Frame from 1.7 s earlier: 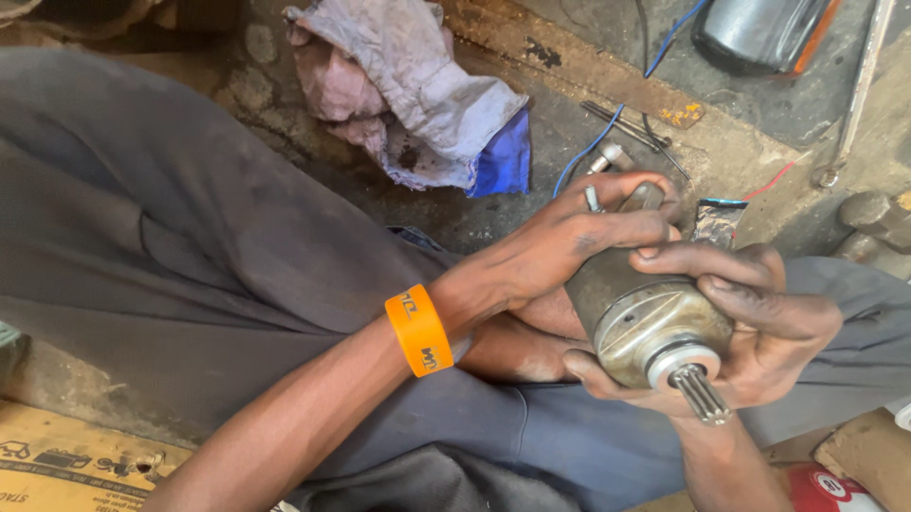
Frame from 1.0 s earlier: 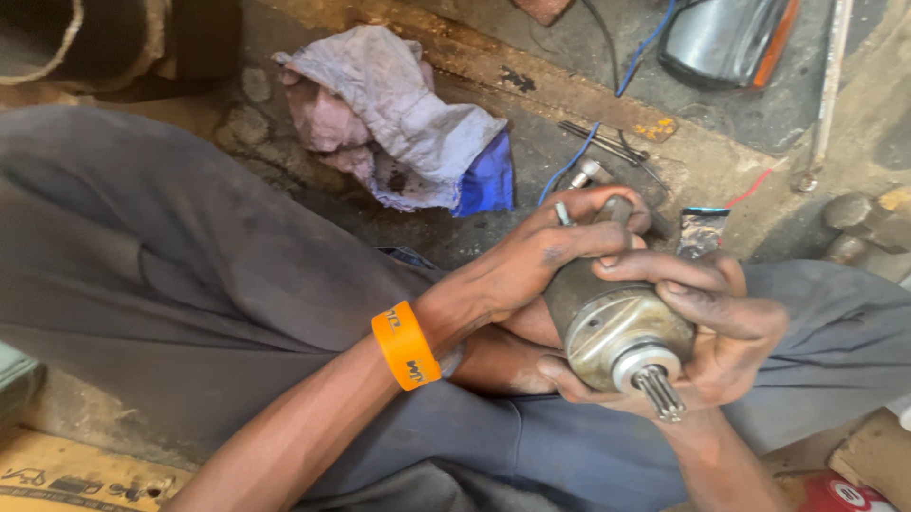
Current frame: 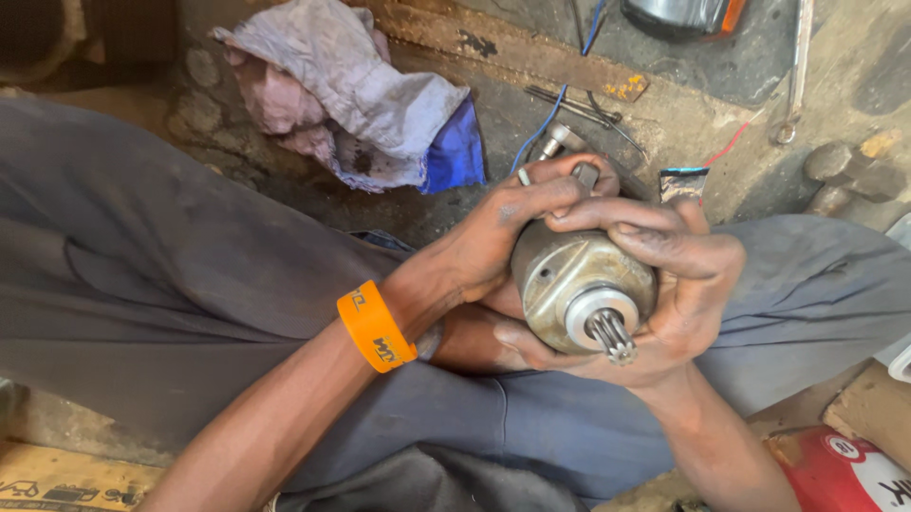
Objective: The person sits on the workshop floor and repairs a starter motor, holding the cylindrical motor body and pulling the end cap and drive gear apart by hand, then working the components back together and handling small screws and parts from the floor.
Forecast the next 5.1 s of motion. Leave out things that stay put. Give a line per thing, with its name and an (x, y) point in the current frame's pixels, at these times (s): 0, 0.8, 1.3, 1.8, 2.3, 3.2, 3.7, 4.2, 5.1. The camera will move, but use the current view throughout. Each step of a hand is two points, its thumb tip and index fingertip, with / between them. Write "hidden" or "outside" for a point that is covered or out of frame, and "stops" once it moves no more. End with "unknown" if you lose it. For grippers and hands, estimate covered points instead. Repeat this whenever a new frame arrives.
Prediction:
starter motor: (581, 276) (567, 241) (577, 254) (578, 261) (576, 263) (576, 268) (578, 269) (582, 263) (597, 271)
left hand: (582, 197)/(598, 204) (569, 152)/(566, 136) (581, 172)/(567, 159) (584, 180)/(569, 170) (582, 182)/(568, 173) (582, 190)/(571, 179) (585, 191)/(572, 182) (593, 181)/(574, 179) (608, 192)/(584, 196)
right hand: (492, 321)/(632, 242) (491, 288)/(625, 209) (482, 290)/(656, 242) (475, 294)/(659, 252) (474, 295)/(653, 260) (480, 290)/(650, 273) (481, 287)/(642, 278) (471, 293)/(644, 260) (485, 298)/(663, 271)

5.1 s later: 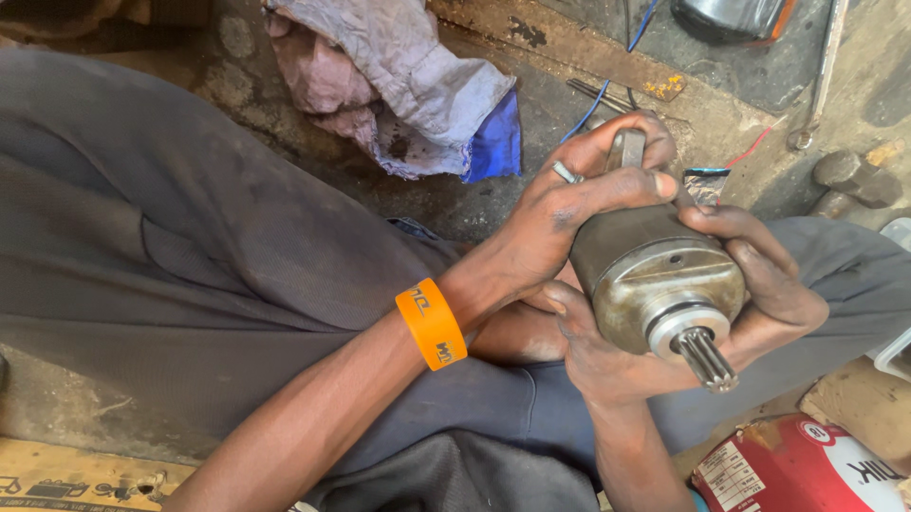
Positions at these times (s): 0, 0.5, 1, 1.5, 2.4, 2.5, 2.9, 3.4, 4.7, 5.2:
starter motor: (652, 265) (656, 268) (654, 267) (722, 196) (654, 167) (636, 174) (616, 155) (623, 184) (525, 112) (588, 152)
long thin bolt: (604, 95) (604, 95) (604, 95) (604, 95) (604, 95) (604, 95) (604, 95) (604, 95) (604, 95) (718, 108)
left hand: (664, 189)/(635, 191) (666, 191)/(638, 190) (659, 184)/(640, 177) (609, 139)/(669, 135) (618, 144)/(596, 100) (613, 126)/(596, 103) (593, 86)/(613, 102) (603, 108)/(599, 109) (480, 8)/(502, 12) (567, 71)/(548, 60)
right hand: (546, 288)/(719, 266) (548, 291)/(721, 268) (559, 300)/(724, 255) (795, 254)/(790, 122) (616, 214)/(691, 119) (585, 212)/(678, 125) (720, 259)/outside (568, 241)/(689, 139) (826, 132)/(777, 105) (629, 125)/(631, 93)

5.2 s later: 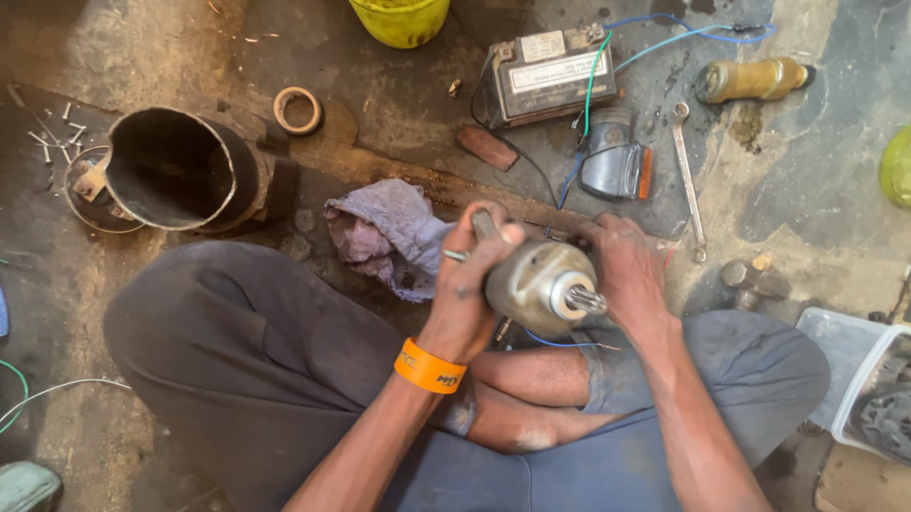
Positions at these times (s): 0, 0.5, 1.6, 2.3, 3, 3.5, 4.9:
starter motor: (534, 282) (557, 299) (570, 315) (592, 319) (608, 324) (600, 318) (578, 323)
long thin bolt: (630, 250) (719, 250) (662, 294) (622, 342) (630, 366) (621, 346) hidden
left hand: (511, 236)/(501, 230) (550, 258)/(520, 260) (574, 276)/(540, 272) (593, 276)/(561, 275) (603, 280)/(568, 276) (594, 275)/(563, 280) (571, 279)/(551, 282)
right hand: (577, 260)/(573, 239) (713, 262)/(723, 249) (698, 297)/(703, 294) (644, 325)/(648, 305) (669, 335)/(686, 322) (624, 360)/(651, 290) (664, 332)/(664, 282)

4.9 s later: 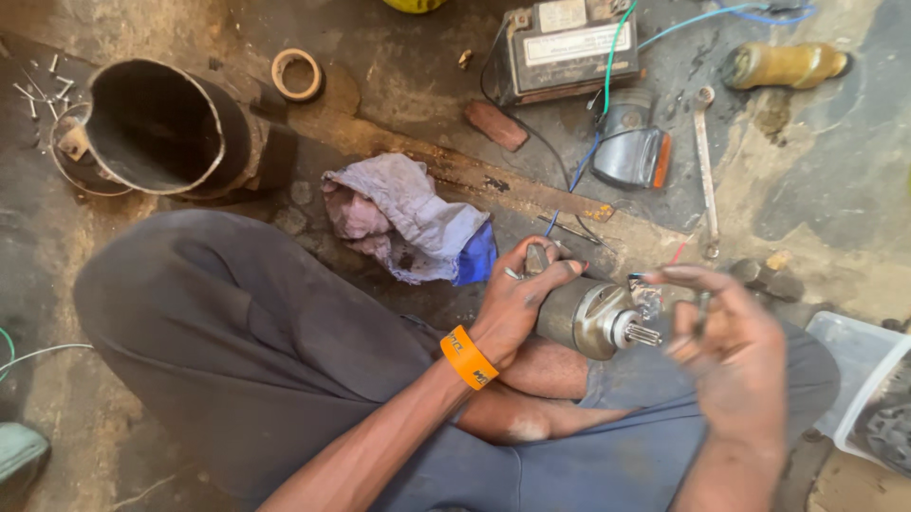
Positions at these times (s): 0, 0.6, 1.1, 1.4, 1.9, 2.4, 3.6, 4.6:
starter motor: (581, 313) (578, 333) (584, 354) (587, 361) (593, 375) (594, 374) (598, 347) (594, 374)
left hand: (576, 267)/(555, 269) (572, 289)/(555, 285) (586, 301)/(573, 297) (594, 308)/(584, 305) (605, 320)/(591, 321) (606, 320)/(592, 323) (589, 287)/(593, 292) (612, 315)/(600, 320)
right hand: (670, 327)/(673, 275) (560, 377)/(614, 301) (558, 390)/(613, 317) (557, 395)/(607, 322) (567, 411)/(606, 339) (573, 411)/(609, 339) (575, 386)/(613, 313) (560, 406)/(611, 339)

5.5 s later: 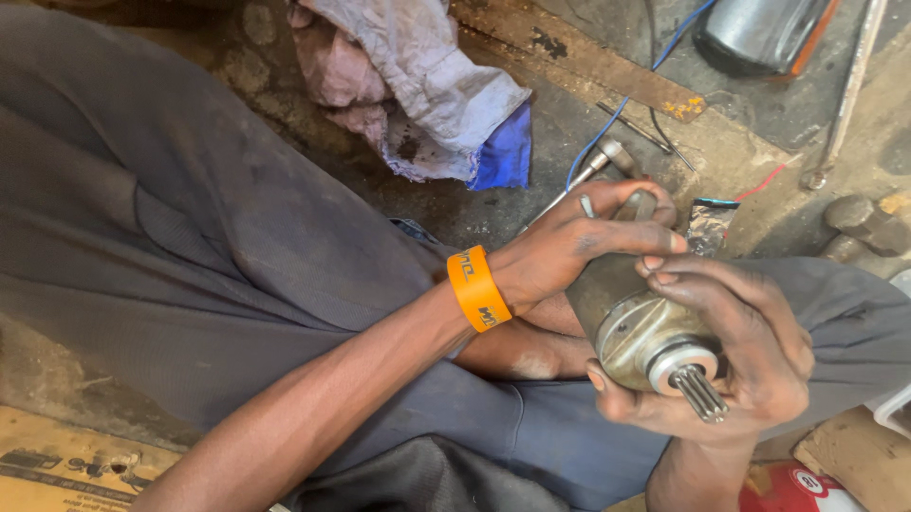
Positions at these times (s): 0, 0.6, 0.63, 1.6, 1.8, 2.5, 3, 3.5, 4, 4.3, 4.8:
left hand: (672, 243)/(660, 251) (677, 228)/(661, 227) (677, 230)/(661, 227) (676, 233)/(652, 231) (676, 233)/(654, 228) (677, 235)/(651, 229) (674, 236)/(650, 229) (669, 239)/(642, 232) (661, 244)/(633, 240) (658, 249)/(631, 244) (651, 246)/(632, 241)
right hand: (584, 353)/(671, 276) (572, 345)/(680, 281) (571, 345)/(681, 278) (580, 349)/(694, 281) (580, 348)/(693, 281) (576, 345)/(715, 295) (572, 351)/(716, 301) (562, 350)/(719, 309) (553, 355)/(719, 318) (547, 348)/(713, 324) (541, 358)/(698, 298)

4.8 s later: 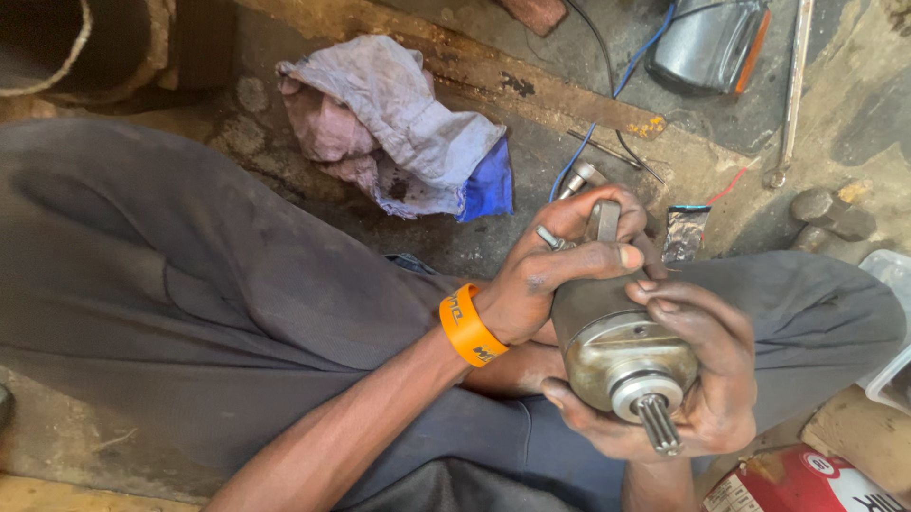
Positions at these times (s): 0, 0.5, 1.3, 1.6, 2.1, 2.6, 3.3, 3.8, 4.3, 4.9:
left hand: (630, 259)/(613, 256) (632, 263)/(611, 257) (621, 265)/(610, 254) (619, 268)/(608, 257) (619, 268)/(608, 257) (612, 266)/(607, 248) (612, 263)/(602, 253) (608, 254)/(603, 243) (607, 244)/(596, 243) (612, 266)/(600, 254)
right hand: (543, 373)/(677, 303) (538, 367)/(678, 321) (532, 370)/(670, 323) (528, 366)/(668, 325) (526, 358)/(668, 327) (529, 350)/(671, 316) (528, 357)/(674, 319) (532, 342)/(668, 302) (539, 337)/(667, 289) (528, 357)/(675, 323)

